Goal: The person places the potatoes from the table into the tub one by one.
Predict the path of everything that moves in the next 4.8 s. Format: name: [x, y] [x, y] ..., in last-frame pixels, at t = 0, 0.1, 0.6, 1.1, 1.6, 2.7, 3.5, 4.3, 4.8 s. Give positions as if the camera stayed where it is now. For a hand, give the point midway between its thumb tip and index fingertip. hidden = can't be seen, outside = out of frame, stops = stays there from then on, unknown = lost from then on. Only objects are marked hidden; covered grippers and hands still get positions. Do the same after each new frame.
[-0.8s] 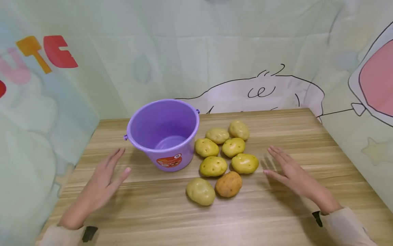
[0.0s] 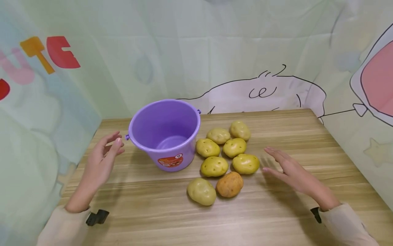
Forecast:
glossy yellow potato: [246, 164] [246, 164] [246, 164] [246, 164] [246, 164] [246, 164] [249, 161] [253, 151] [256, 145]
left hand: [115, 135] [115, 134] [120, 126] [124, 122] [126, 121] [129, 120] stops
right hand: [256, 157] [255, 157] [248, 158] [242, 161] [240, 162] [237, 164] [241, 161] [245, 151] [248, 145]

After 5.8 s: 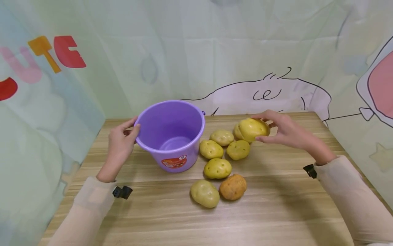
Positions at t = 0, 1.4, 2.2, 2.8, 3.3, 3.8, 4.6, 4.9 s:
glossy yellow potato: [254, 129] [211, 114] [191, 118] [191, 119] [169, 147] stops
right hand: [246, 129] [204, 114] [182, 117] [182, 119] [188, 113] [201, 115] [227, 121] [230, 123]

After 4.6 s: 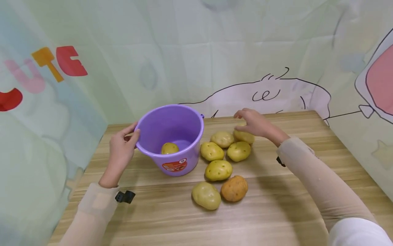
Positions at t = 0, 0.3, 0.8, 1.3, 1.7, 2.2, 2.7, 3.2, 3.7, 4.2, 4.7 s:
pale tan potato: [244, 136] [244, 136] [244, 133] [243, 133] [244, 133] [245, 132] [248, 130] [252, 126] [251, 121] [250, 119] [247, 116]
right hand: [227, 123] [230, 124] [230, 129] [231, 130] [232, 130] [233, 129] [236, 126] [240, 122] [239, 118] [238, 115] [235, 113]

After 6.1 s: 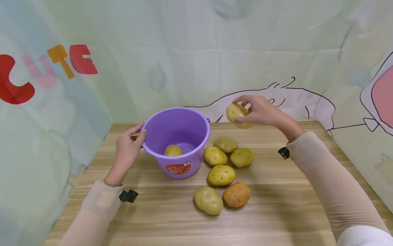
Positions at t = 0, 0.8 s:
pale tan potato: [239, 115] [220, 115]
right hand: [226, 113] [207, 112]

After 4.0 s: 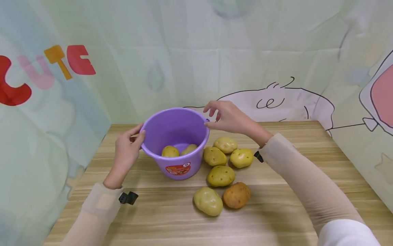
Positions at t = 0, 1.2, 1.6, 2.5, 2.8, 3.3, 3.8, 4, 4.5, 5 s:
right hand: [198, 119] [221, 132] [223, 137] [226, 153] [227, 155] [228, 158] stops

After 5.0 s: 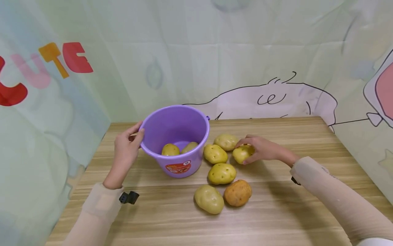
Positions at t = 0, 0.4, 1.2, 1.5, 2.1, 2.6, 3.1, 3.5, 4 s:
yellow potato with dark spots: [244, 154] [244, 151] [246, 140] [246, 136] [245, 130] [239, 121] [231, 117] [221, 115] [207, 116]
right hand: [231, 155] [232, 152] [235, 140] [234, 137] [232, 131] [226, 122] [218, 118] [208, 117] [194, 119]

